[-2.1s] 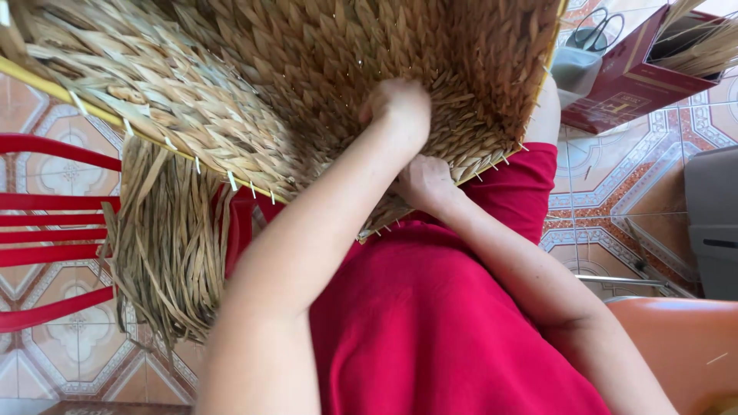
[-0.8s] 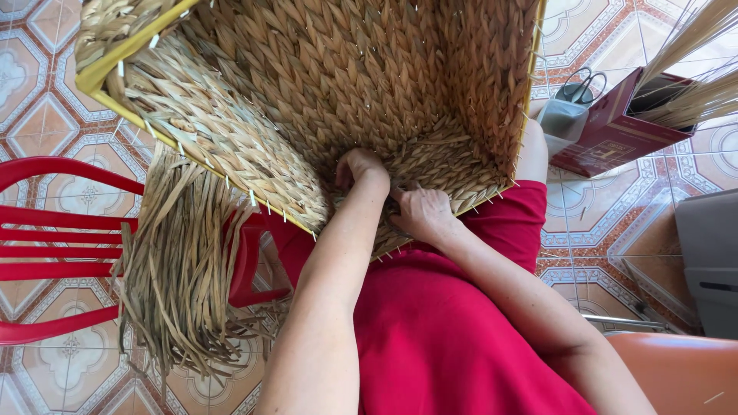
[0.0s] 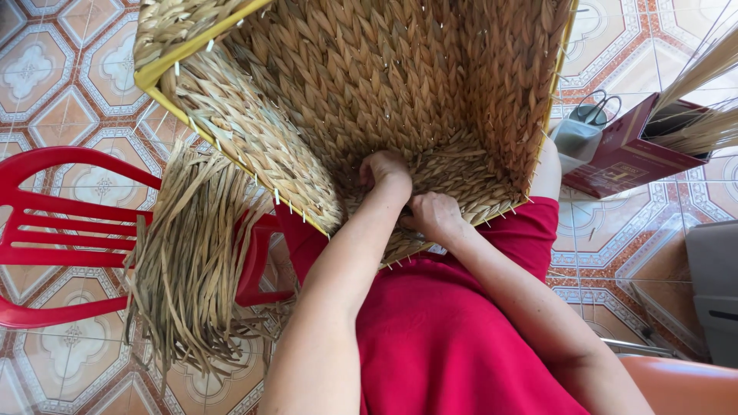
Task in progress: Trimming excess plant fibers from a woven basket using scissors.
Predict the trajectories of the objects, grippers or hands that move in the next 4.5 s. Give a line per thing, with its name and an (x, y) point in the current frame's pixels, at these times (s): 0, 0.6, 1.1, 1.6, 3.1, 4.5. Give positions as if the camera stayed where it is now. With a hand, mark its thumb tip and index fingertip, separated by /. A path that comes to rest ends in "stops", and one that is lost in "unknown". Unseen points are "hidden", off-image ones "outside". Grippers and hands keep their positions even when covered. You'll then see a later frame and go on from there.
rectangular woven basket: (363, 104) (364, 102) (365, 99) (364, 98) (387, 86) (375, 62)
large metal scissors with yellow-trimmed handles: (408, 209) (408, 199) (413, 203) (415, 199) outside (638, 100)
left hand: (387, 181)/(379, 180) (220, 50)/(192, 11) outside outside outside (257, 57)/outside
right hand: (404, 222)/(420, 211) (412, 217)/(410, 188) (406, 216)/(411, 187) (415, 213)/(415, 182) (382, 7)/outside (544, 136)/(572, 104)

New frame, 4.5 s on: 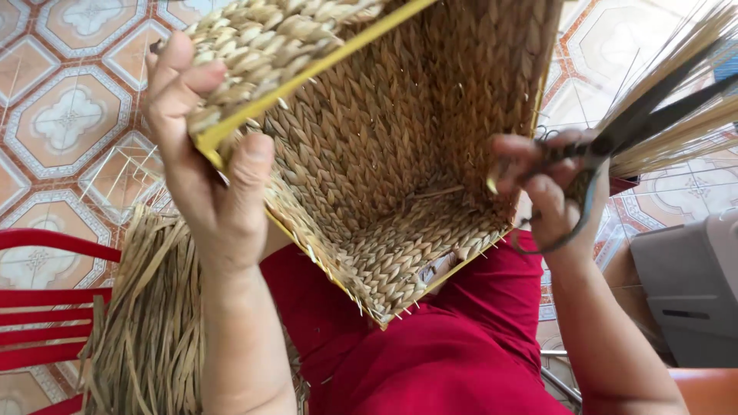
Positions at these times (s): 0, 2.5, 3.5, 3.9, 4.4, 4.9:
rectangular woven basket: (375, 138) (381, 124) (405, 162) (348, 183) (324, 202) (301, 174)
large metal scissors with yellow-trimmed handles: (600, 148) hidden (594, 181) (565, 196) (555, 198) (465, 221)
left hand: (266, 147)/(231, 89) (121, 93)/(192, 88) (258, 184)/(262, 177) (237, 215)/(245, 190) unknown
right hand: (525, 182)/(543, 151) outside (557, 171)/(577, 162) (528, 194)/(541, 181) (514, 197)/(526, 184) (453, 232)/(457, 206)

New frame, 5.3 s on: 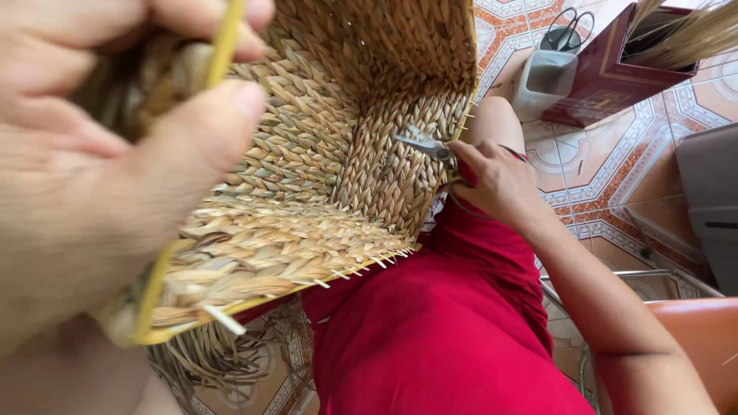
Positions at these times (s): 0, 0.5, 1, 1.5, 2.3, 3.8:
rectangular woven basket: (300, 150) (322, 166) (337, 169) (341, 168) (331, 167) (323, 173)
large metal scissors with yellow-trimmed handles: (442, 153) (405, 146) (404, 147) (386, 153) (405, 126) (397, 126)
left hand: (244, 83)/(238, 45) (305, 120)/(299, 68) (322, 128)/(307, 81) (309, 136)/(305, 100) (284, 145)/(279, 111) (287, 166)/(264, 121)
right hand: (455, 185)/(455, 140) (418, 173)/(410, 134) (417, 173)/(407, 136) (408, 164)/(397, 141) (408, 152)/(404, 116) (416, 147)/(399, 114)

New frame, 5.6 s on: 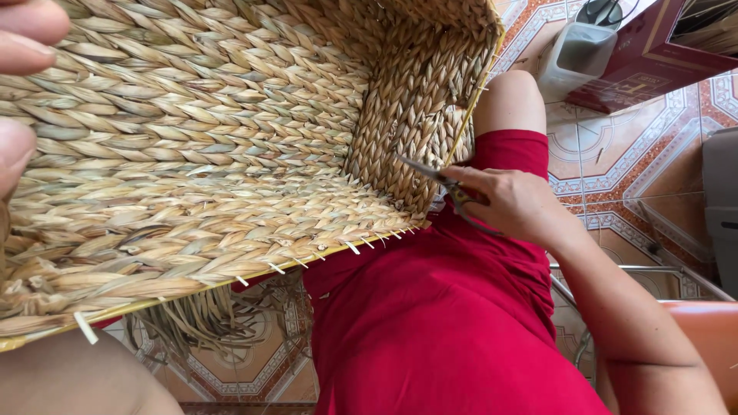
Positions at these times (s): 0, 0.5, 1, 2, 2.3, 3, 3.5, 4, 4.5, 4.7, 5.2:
rectangular woven basket: hidden hidden hidden (208, 141) (198, 150) (304, 96) (403, 44) (381, 70) (385, 81) (383, 78) (370, 72)
large metal scissors with yellow-trimmed handles: (447, 186) (438, 177) (428, 177) (467, 151) (461, 138) (676, 48) outside (606, 126) (402, 242) (388, 235) (383, 209)
right hand: (464, 205)/(445, 166) (461, 195)/(434, 169) (449, 192)/(422, 168) (454, 175)/(457, 143) (453, 165)/(457, 124) (647, 36)/outside outside (577, 125)/(600, 100) (403, 259)/(393, 230) (383, 246)/(377, 231) (384, 219)/(376, 222)

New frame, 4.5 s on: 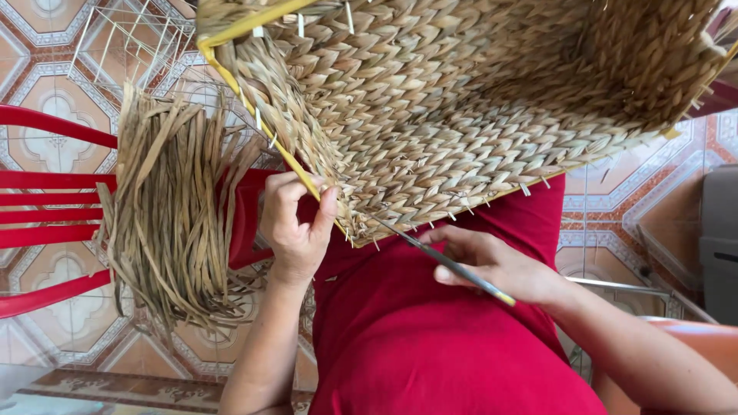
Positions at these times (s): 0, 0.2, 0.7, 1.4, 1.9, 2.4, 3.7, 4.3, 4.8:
rectangular woven basket: (444, 92) (441, 89) (428, 80) (425, 78) (425, 59) (446, 56) (361, 45) (224, 113) (284, 85)
large metal scissors with yellow-trimmed handles: (432, 254) (418, 245) (417, 218) (422, 244) (635, 257) outside outside stops
flat woven panel: hidden hidden hidden hidden hidden hidden (460, 138) (454, 75) (478, 111)
left hand: (332, 186)/(314, 182) (333, 188)/(314, 184) (324, 181)/(291, 173) (325, 174)/(314, 168) (321, 169)/(311, 159) (325, 163)/(317, 150) (262, 195)/(242, 186) (165, 253)/(147, 253) (217, 206)/(199, 197)
right hand: (434, 271)/(420, 240) (415, 256)/(404, 239) (419, 230)/(405, 230) (432, 275)/(421, 236) (610, 277)/(641, 246) (721, 396)/outside (492, 144)/(496, 133) (508, 100)/(497, 89) (555, 115)/(532, 110)

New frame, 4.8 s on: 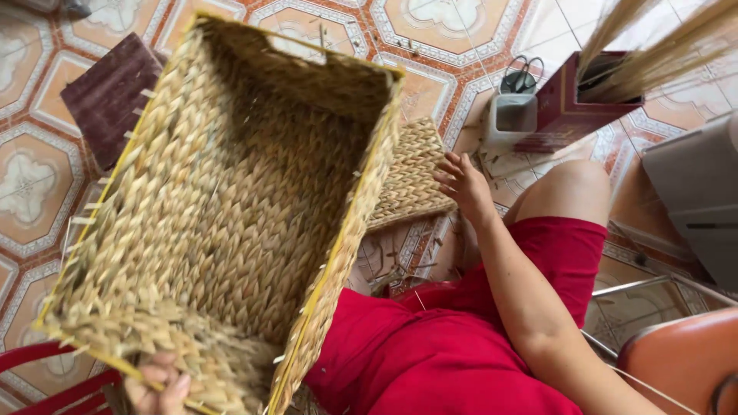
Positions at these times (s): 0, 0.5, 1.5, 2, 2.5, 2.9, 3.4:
rectangular woven basket: (225, 219) (350, 183) (413, 180) (373, 164) (374, 165) (374, 166) (422, 187)
left hand: (192, 353)/(174, 351) (329, 240)/(315, 236) (446, 267)/(430, 225) (288, 231)/(295, 227) unknown
right hand: (466, 156)/(449, 156) (513, 147)/(485, 132) (497, 124)/(488, 105) (732, 270)/(726, 245) outside outside outside

